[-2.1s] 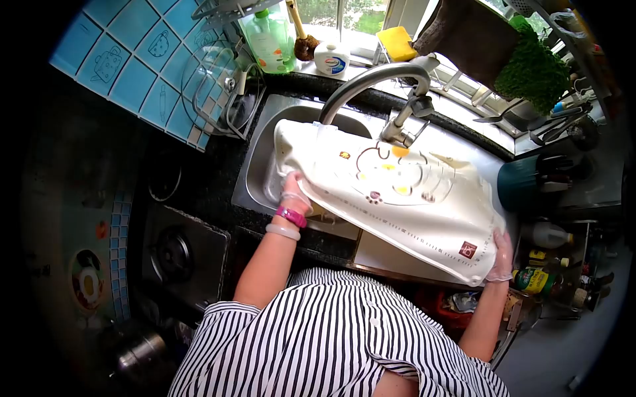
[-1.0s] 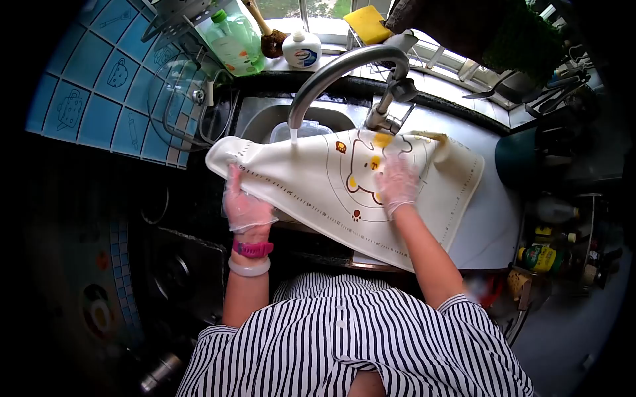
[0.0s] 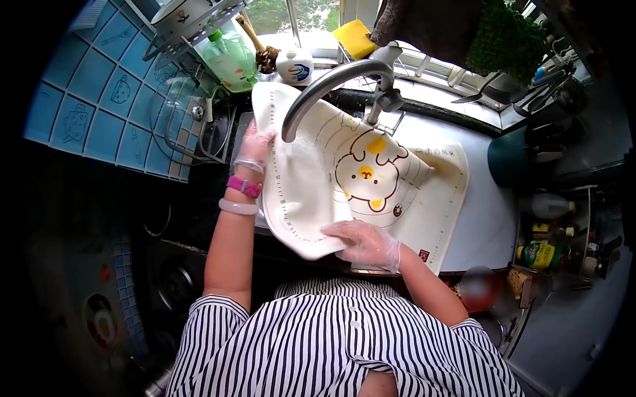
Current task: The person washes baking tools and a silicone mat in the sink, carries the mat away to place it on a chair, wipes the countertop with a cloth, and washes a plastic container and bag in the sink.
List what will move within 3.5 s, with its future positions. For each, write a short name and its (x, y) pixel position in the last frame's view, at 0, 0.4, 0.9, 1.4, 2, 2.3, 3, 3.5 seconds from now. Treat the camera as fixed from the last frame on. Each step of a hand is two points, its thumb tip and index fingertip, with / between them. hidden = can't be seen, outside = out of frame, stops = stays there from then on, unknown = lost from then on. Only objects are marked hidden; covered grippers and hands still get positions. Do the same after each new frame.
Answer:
cream silicone mat with bear print: (353, 179) (365, 188) (314, 199) (298, 181) (230, 148) (200, 189) (176, 167) (166, 183)
left hand: (275, 130)/(273, 115) (277, 171)/(276, 161) (208, 161)/(213, 153) (174, 141)/(185, 130) (47, 150)/(56, 142) unknown
right hand: (342, 256)/(325, 232) (300, 183)/(309, 153) (309, 194)/(315, 182) (340, 211)/(336, 196) (328, 154)/(322, 146) (293, 171)/(289, 154) (331, 170)/(328, 156) (326, 177)/(329, 174)

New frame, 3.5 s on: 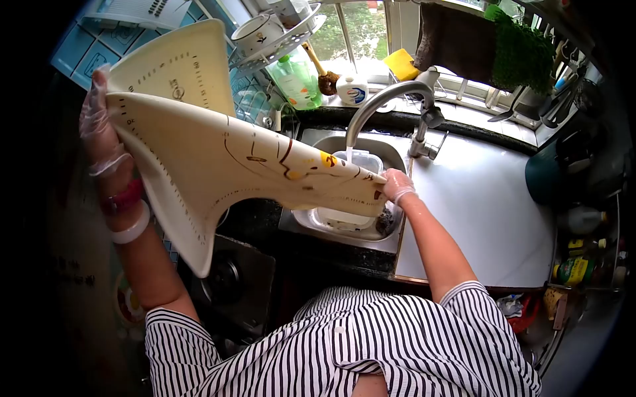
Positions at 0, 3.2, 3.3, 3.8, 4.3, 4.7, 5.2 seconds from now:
cream silicone mat with bear print: (248, 161) (246, 191) (262, 195) (326, 156) (389, 174) (400, 144) (462, 216)
left hand: (95, 78)/(119, 67) (62, 71)/(99, 43) (87, 45)/(140, 22) outside outside outside (276, 182)/(296, 168)
right hand: (379, 187)/(381, 184) (257, 6)/outside (279, 105)/(274, 77) (406, 227)/(392, 231) (477, 215)/(455, 210) (488, 218)/(474, 214) (568, 232)/(560, 225)

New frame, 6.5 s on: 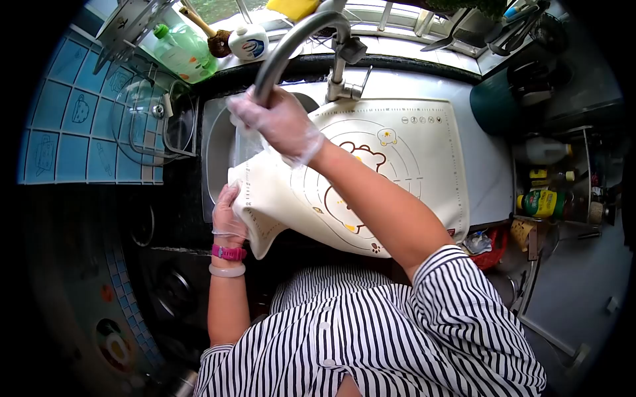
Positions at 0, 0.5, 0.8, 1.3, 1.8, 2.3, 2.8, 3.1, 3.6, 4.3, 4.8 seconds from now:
cream silicone mat with bear print: (348, 179) (347, 181) (349, 183) (358, 172) (354, 181) (353, 181) (356, 181) stops
curved steel faucet: (293, 40) (317, 47) stops
left hand: (234, 185)/(242, 175) (249, 193)/(263, 183) (254, 210)/(261, 181) (266, 234)/(262, 212) (302, 225)/(306, 200) (291, 228)/(293, 205) (271, 170)/(289, 160) (272, 162)/(289, 153) (281, 177)/(295, 166) (277, 179)/(292, 169) (272, 174)/(288, 166)
right hand: (229, 101)/(243, 114) (337, 190)/(341, 158) (337, 145)/(351, 121) unknown

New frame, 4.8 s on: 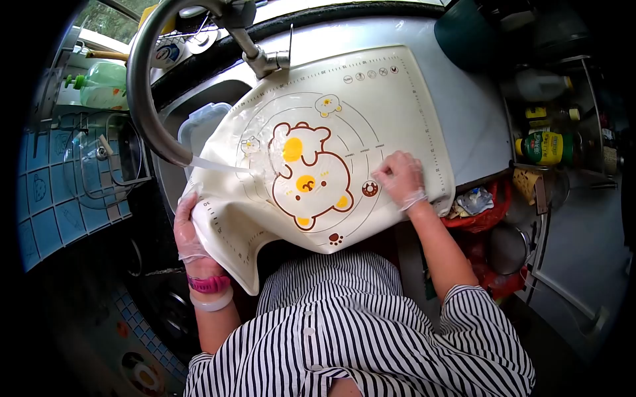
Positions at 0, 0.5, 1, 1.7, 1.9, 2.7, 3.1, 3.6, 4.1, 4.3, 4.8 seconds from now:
cream silicone mat with bear print: (303, 167) (303, 166) (299, 166) (296, 164) (291, 164) (349, 140) (333, 143) (335, 141) (329, 143) (338, 140) (345, 140)
left hand: (191, 192)/(210, 175) (192, 193)/(209, 176) (180, 205)/(200, 185) (187, 221)/(206, 199) (189, 221)/(208, 198) (248, 204)/(249, 190) (246, 198)/(243, 185) (245, 203)/(245, 185) (244, 203)/(243, 184) (241, 206)/(240, 185) (240, 202)/(238, 182)
right hand: (378, 173)/(388, 173) (376, 177)/(385, 178) (363, 109)/(386, 85) (367, 102)/(386, 75) (417, 117)/(448, 104) (452, 73)/(458, 73) (312, 78)/(320, 81) (326, 68)/(336, 71) (293, 88)/(300, 89) (373, 55)/(383, 47) (380, 148)/(392, 118)

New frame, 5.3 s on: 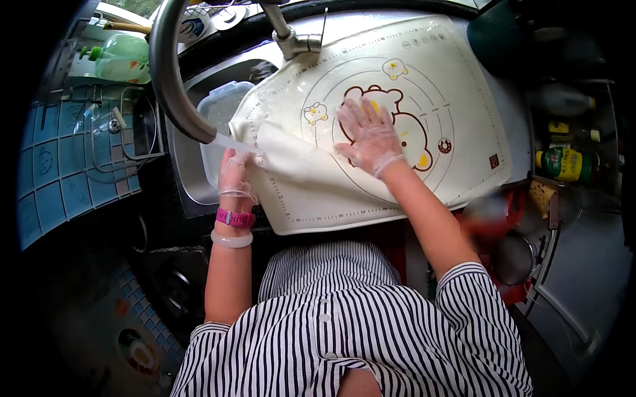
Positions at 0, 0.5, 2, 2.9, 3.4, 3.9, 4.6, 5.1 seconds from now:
cream silicone mat with bear print: (368, 134) (363, 133) (263, 208) (81, 276) hidden (62, 287) outside outside
left hand: (251, 147)/(244, 130) (238, 151)/(233, 139) (211, 214)/(202, 211) unknown
right hand: (343, 141)/(348, 105) (375, 168)/(384, 115) (315, 46)/(350, 32) (116, 217)/(139, 204) unknown

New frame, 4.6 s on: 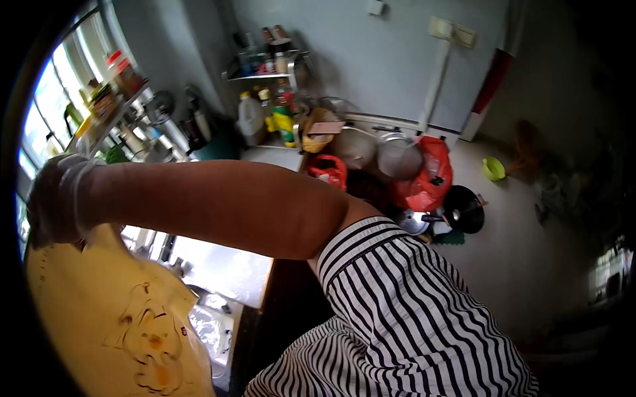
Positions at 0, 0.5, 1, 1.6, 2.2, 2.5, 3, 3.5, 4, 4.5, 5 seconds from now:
cream silicone mat with bear print: (124, 323) (369, 231) (546, 216) (580, 229) (580, 194) (577, 177) (562, 140) (545, 115) (535, 124) (531, 115) (534, 102)
orange wicker chair: (527, 151) (527, 151) (527, 151) (527, 151) (527, 151) (527, 151) (527, 151) (527, 151) (525, 143) (528, 144) (542, 123)
right hand: (50, 242)/(49, 225) (498, 64)/(451, 42) (580, 223)/(579, 221) (604, 237)/(604, 237) (597, 208)/(597, 209) (593, 193)/(593, 193) (564, 148)/(564, 148) (543, 134)/(542, 133) (534, 133)/(533, 129) (534, 137)/(533, 131) (527, 106)/(526, 107)

